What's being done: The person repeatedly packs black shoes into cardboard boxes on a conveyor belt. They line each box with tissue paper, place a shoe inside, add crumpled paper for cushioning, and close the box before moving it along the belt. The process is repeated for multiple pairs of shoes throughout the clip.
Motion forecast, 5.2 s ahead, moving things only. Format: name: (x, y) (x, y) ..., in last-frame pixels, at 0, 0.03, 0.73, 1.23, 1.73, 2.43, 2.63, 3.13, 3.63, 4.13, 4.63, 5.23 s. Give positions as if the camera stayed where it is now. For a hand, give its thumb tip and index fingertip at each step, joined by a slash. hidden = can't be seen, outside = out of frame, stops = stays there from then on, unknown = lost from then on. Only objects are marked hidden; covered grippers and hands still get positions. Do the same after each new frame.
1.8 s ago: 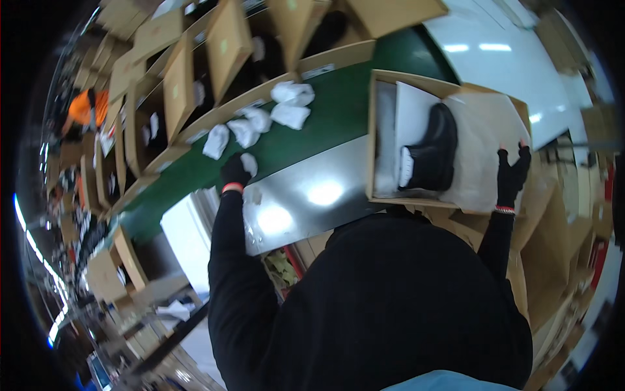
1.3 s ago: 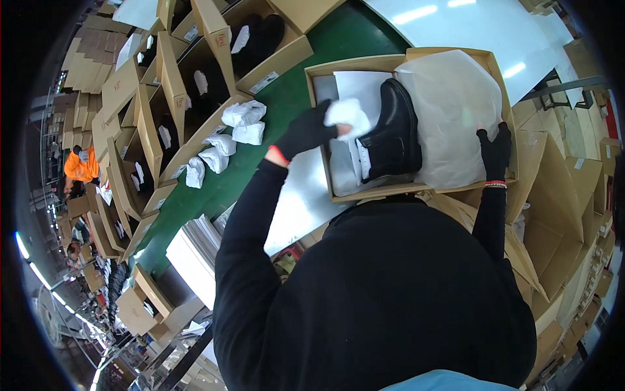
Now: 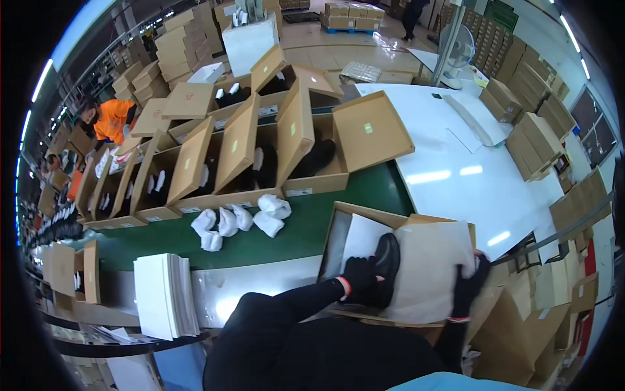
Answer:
cardboard shoe box: (398, 266) (393, 265) (393, 265) (393, 265) (393, 265) (393, 265) (393, 265) (386, 279) (394, 266) (384, 273) (384, 271) (391, 274)
black ankle boot: (379, 274) (379, 273) (374, 281) (352, 278) (352, 273) (374, 262) (374, 262) (374, 262) (374, 262) hidden hidden hidden
tissue paper sheet: (430, 269) (430, 269) (430, 269) (430, 269) (430, 269) (430, 269) (430, 269) (423, 290) (394, 266) (360, 267) stops
crumpled paper wad: (211, 240) (211, 240) (211, 240) (211, 240) (208, 238) (308, 248) (347, 276) (394, 233) (394, 229) hidden hidden hidden
left hand: (385, 277)/(374, 258) (384, 278)/(372, 259) (298, 274)/(293, 259) (266, 284)/(259, 268) (240, 240)/(226, 222) (301, 243)/(305, 217) (336, 277)/(357, 255) (384, 238)/(390, 227) (380, 230)/(375, 210) (331, 269)/(340, 250) (316, 311)/(318, 301) (312, 269)/(313, 252)
right hand: (461, 265)/(479, 251) (445, 265)/(460, 251) (385, 263)/(404, 245) (308, 273)/(313, 251) (326, 275)/(325, 254) (313, 253)/(313, 242) (346, 286)/(355, 254) (440, 311)/(465, 308) (377, 287)/(390, 272) (329, 320)/(334, 311) (346, 266)/(363, 245) (463, 288)/(475, 287)

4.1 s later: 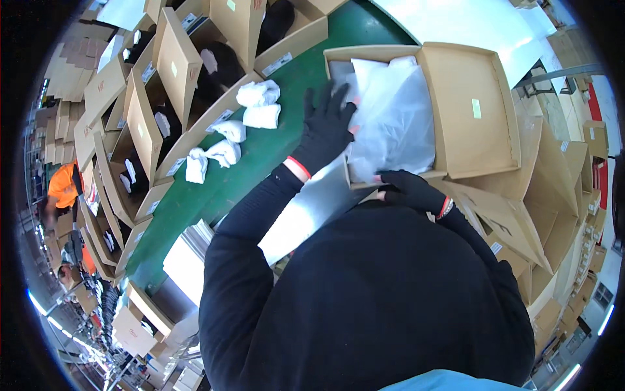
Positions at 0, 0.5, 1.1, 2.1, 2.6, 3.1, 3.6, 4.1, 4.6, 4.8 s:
cardboard shoe box: (422, 114) (421, 113) (423, 114) (484, 66) (491, 45) stops
crumpled paper wad: (258, 93) (258, 93) (258, 93) (255, 95) (211, 154) (184, 201) stops
crumpled paper wad: (262, 116) (262, 116) (262, 116) (258, 118) (207, 178) (203, 205) stops
bunch of crumpled paper wads: (217, 151) (217, 151) (217, 151) (217, 151) (183, 183) (175, 214) stops
cardboard shoe box: (298, 24) (298, 24) (298, 24) (298, 24) (298, 24) (329, 3) (424, 104) (430, 106) (402, 105) (366, 142)
black ankle boot: hidden hidden hidden hidden hidden (292, 42) (365, 82) (363, 82) (245, 142) (244, 201)
black ankle boot: hidden hidden hidden hidden hidden (311, 27) (311, 27) (383, 110) (291, 168) (269, 215)
left hand: (357, 133)/(356, 107) (364, 190)/(360, 177) (334, 144)/(324, 125) (313, 109)/(303, 81) (235, 160)/(230, 153) (252, 177)/(234, 168) (379, 115)/(361, 66) (382, 125)/(370, 96) (278, 222)/(245, 211) (278, 240)/(252, 233)
right hand: (384, 195)/(382, 180) (367, 122)/(375, 91) (498, 114)/(508, 111) (486, 87)/(492, 65) (332, 48)/(314, 23) (356, 39)/(345, 36) (397, 173)/(391, 163) (403, 170)/(393, 161) (392, 172)/(382, 166) (379, 188)/(357, 166)

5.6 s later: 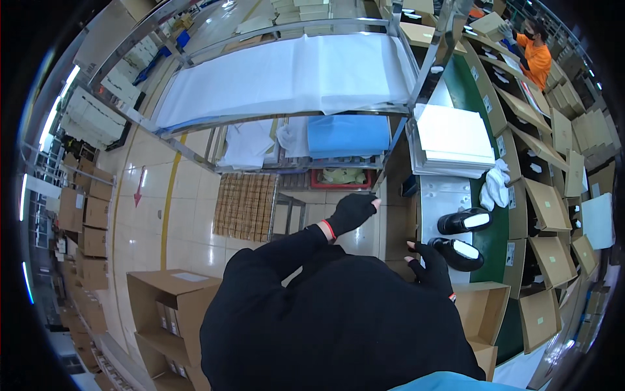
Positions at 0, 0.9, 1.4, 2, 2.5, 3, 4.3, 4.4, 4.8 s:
cardboard shoe box: (480, 323) (480, 323) (480, 323) (480, 323) (480, 323) (480, 323) (480, 323) (480, 323) (475, 373)
tissue paper sheet: (283, 78) (283, 66) (275, 62) (322, 89) (451, 307) (461, 357) (454, 370) (452, 371) (450, 358)
left hand: (378, 202)/(372, 208) (353, 56)/(354, 61) (326, 77)/(329, 86) (302, 77)/(300, 65) (445, 250)/(468, 242) (479, 308)/(495, 303) (458, 320)/(475, 309) (454, 321)/(472, 311) (454, 313)/(471, 308)
right hand: (410, 259)/(415, 242) (374, 220)/(384, 212) (412, 119)/(391, 115) (459, 169)/(465, 181) outside outside (446, 364)/(478, 358) (440, 358)/(474, 348) (432, 339)/(464, 332)

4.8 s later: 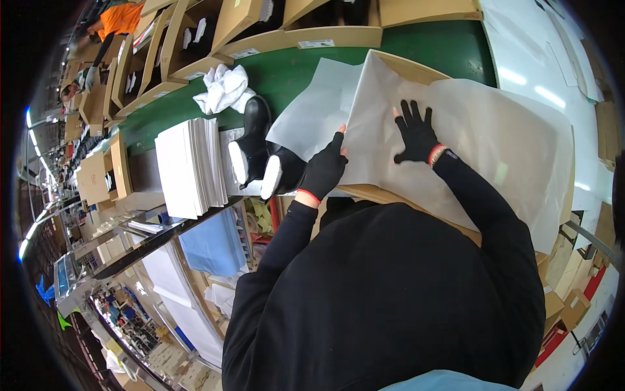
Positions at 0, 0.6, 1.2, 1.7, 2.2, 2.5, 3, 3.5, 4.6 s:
crumpled paper wad: (228, 86) (228, 86) (228, 86) (228, 86) (228, 86) (228, 86) (241, 80) (340, 154) (366, 178)
black ankle boot: (251, 140) (255, 139) (233, 141) (404, 123) (405, 115) (393, 112) (393, 112) (393, 112) (389, 108)
tissue paper sheet: (430, 142) (411, 138) (384, 145) (384, 145) (446, 163) (436, 156) stops
left hand: (345, 155)/(341, 124) (262, 186)/(239, 164) (179, 121)/(198, 113) (334, 132)/(330, 113) (360, 150)/(362, 122) (320, 136)/(318, 112) (241, 82)/(232, 77) (324, 163)/(313, 126) (361, 171)/(366, 156)
right hand: (400, 159)/(397, 107) (385, 174)/(397, 123) (358, 123)/(356, 97) (433, 119)/(412, 121) (428, 117)/(412, 116) (431, 139)/(422, 135) (364, 167)/(366, 150) (338, 165)/(345, 135) (415, 132)/(422, 102)

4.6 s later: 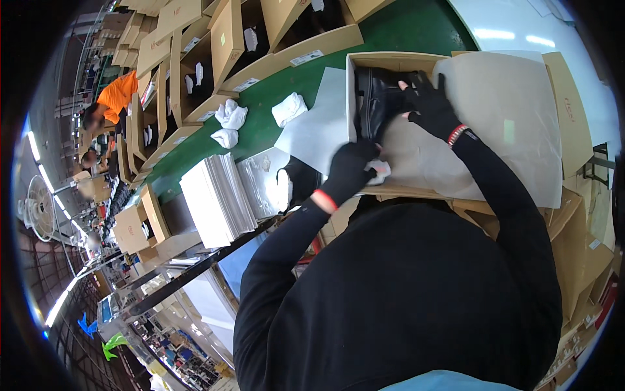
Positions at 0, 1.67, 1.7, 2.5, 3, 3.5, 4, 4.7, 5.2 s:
crumpled paper wad: (289, 109) (289, 109) (289, 109) (289, 109) (289, 109) (289, 109) (289, 109) (300, 95) (386, 169)
black ankle boot: (297, 184) (297, 184) (297, 184) (297, 184) (297, 184) (291, 168) (428, 154) stops
tissue paper sheet: (439, 137) (417, 129) (412, 126) (483, 133) stops
white paper sheet: (203, 203) (205, 212) (205, 219) (297, 150) (420, 130) (401, 113) stops
left hand: (370, 165)/(370, 150) (200, 210)/(188, 216) (203, 209)/(191, 216) (279, 148)/(256, 129) (409, 133)/(387, 99) (285, 185)/(285, 157) (411, 161)/(410, 125) (301, 99)/(292, 90) (371, 174)/(371, 145)
right hand: (413, 114)/(409, 84) (398, 184)/(374, 127) (398, 184)/(377, 127) (466, 169)/(491, 126) (481, 179)/(511, 152) (487, 169)/(519, 148) (488, 174)/(524, 155) (429, 179)/(457, 144) (390, 191)/(393, 163)

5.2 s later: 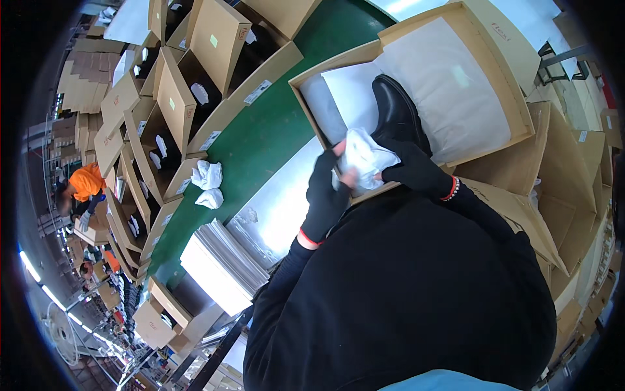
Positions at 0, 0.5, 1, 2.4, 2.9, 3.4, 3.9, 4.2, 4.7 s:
crumpled paper wad: (367, 159) (370, 65) (381, 64) hidden hidden hidden hidden hidden hidden
cardboard shoe box: (410, 103) (399, 106) (419, 99) (352, 130) (366, 129) (504, 32) (500, 24) (492, 22) (492, 22)
tissue paper sheet: (444, 88) (439, 91) (400, 105) hidden hidden hidden hidden hidden hidden
cardboard shoe box: (266, 44) (266, 44) (266, 44) (266, 44) (266, 44) (266, 44) (266, 44) (266, 44) (276, 27)
left hand: (357, 170)/(345, 144) (367, 80)/(358, 60) (369, 73)/(359, 56) (304, 159)/(295, 149) (335, 178)/(321, 156) (478, 84)/(450, 56) (337, 188)/(329, 181) (328, 165)/(320, 153) (277, 74)/(273, 70)
right hand: (380, 177)/(371, 152) (485, 122)/(503, 105) (389, 162)/(381, 134) (385, 175)/(380, 155) (423, 120)/(411, 117) (523, 46)/(531, 16) (507, 59)/(511, 28) (423, 131)/(418, 102) (417, 175)/(417, 148)

